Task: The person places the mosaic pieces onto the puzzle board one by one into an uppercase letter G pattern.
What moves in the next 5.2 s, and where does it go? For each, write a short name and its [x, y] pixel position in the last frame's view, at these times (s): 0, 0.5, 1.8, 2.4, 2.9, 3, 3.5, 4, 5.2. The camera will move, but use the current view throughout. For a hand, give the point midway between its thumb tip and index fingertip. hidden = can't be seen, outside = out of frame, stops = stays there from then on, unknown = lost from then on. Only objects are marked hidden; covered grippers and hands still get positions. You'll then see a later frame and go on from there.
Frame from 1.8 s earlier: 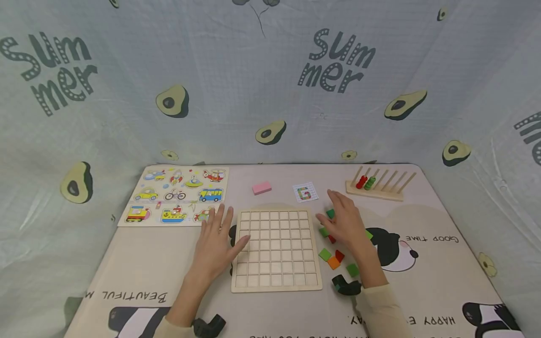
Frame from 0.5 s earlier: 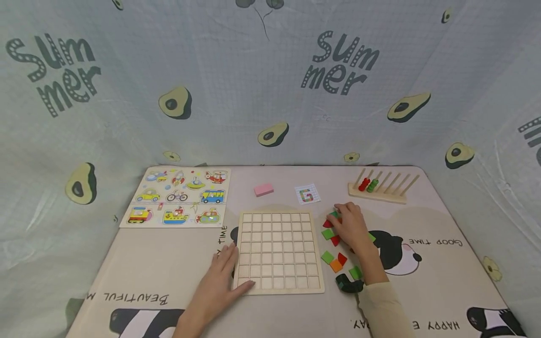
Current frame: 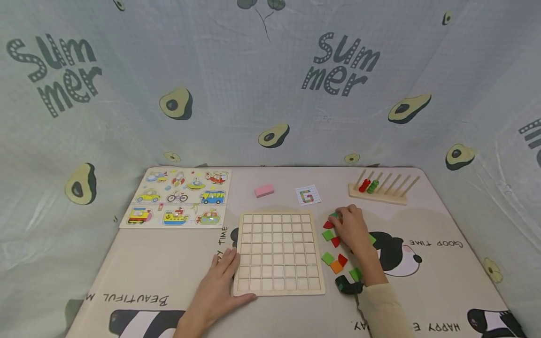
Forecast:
dark green quarter-circle tile: [334, 216] [333, 215] [310, 208] [286, 213] [270, 220] [266, 222] [258, 227] stops
right hand: [330, 216] [327, 215] [305, 207] [283, 211] [267, 218] [264, 219] [253, 225] [252, 226] [257, 223]

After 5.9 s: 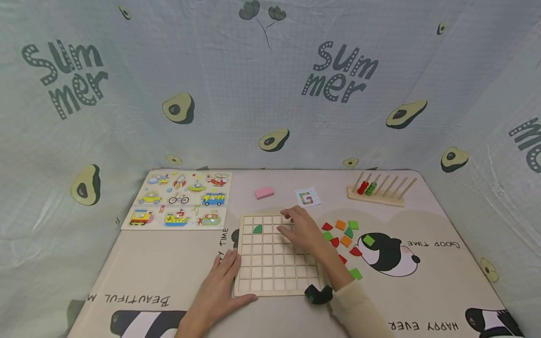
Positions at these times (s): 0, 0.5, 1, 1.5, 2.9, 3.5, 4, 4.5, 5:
light green square tile: [328, 236] [328, 236] [328, 236] [329, 236] [316, 226] [295, 221] [273, 225] [267, 229] [266, 229]
right hand: [276, 221] [296, 221] [312, 225] [321, 234] [314, 226] [293, 221] [272, 224] [264, 226] [263, 227]

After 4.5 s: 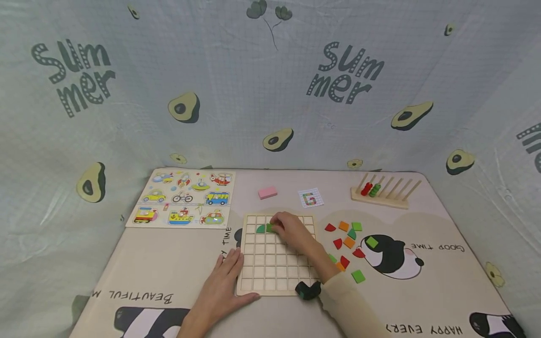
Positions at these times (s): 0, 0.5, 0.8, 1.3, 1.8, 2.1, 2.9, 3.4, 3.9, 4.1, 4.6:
orange square tile: [343, 225] [343, 225] [343, 225] [343, 225] hidden hidden [344, 226] [344, 223] [328, 216] [319, 212] [298, 215]
right hand: [267, 226] [267, 226] [271, 224] [296, 222] [320, 216] [331, 216] [338, 226] [337, 222] [322, 214] [312, 212] [294, 214]

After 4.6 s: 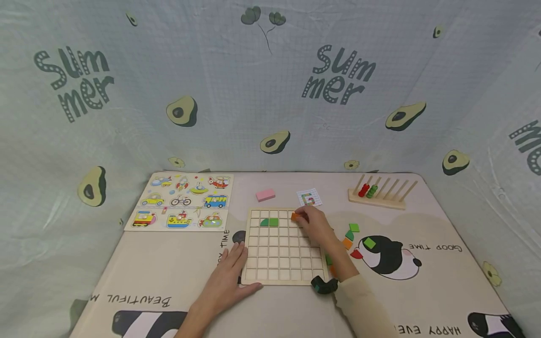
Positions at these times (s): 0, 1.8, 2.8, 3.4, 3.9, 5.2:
orange square tile: [296, 217] [283, 222] stops
dark green quarter-circle tile: [350, 236] [350, 236] hidden hidden [350, 233] [337, 223]
right hand: [292, 215] [283, 218] [315, 219] [338, 226] [346, 234] [331, 224]

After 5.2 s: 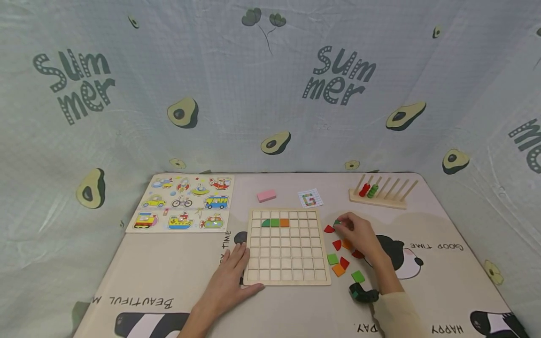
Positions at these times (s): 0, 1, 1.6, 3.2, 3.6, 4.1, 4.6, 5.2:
dark green quarter-circle tile: [338, 223] [298, 221] [293, 224] stops
right hand: [333, 224] [294, 219] [290, 221] [322, 217] [336, 220] [350, 221] stops

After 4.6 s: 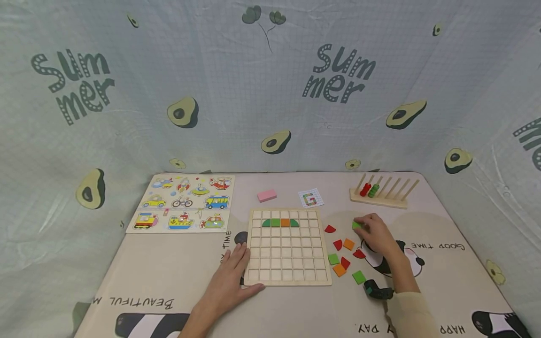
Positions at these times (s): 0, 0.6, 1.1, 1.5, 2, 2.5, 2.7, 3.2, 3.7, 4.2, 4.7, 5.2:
light green square tile: [357, 225] [355, 224] [341, 220] [322, 219] [300, 221] [281, 226] [275, 227] [266, 231] stops
right hand: [352, 225] [352, 222] [340, 219] [320, 218] [297, 221] [278, 225] [273, 226] [264, 229] [262, 229] [263, 230] [269, 226] [282, 223]

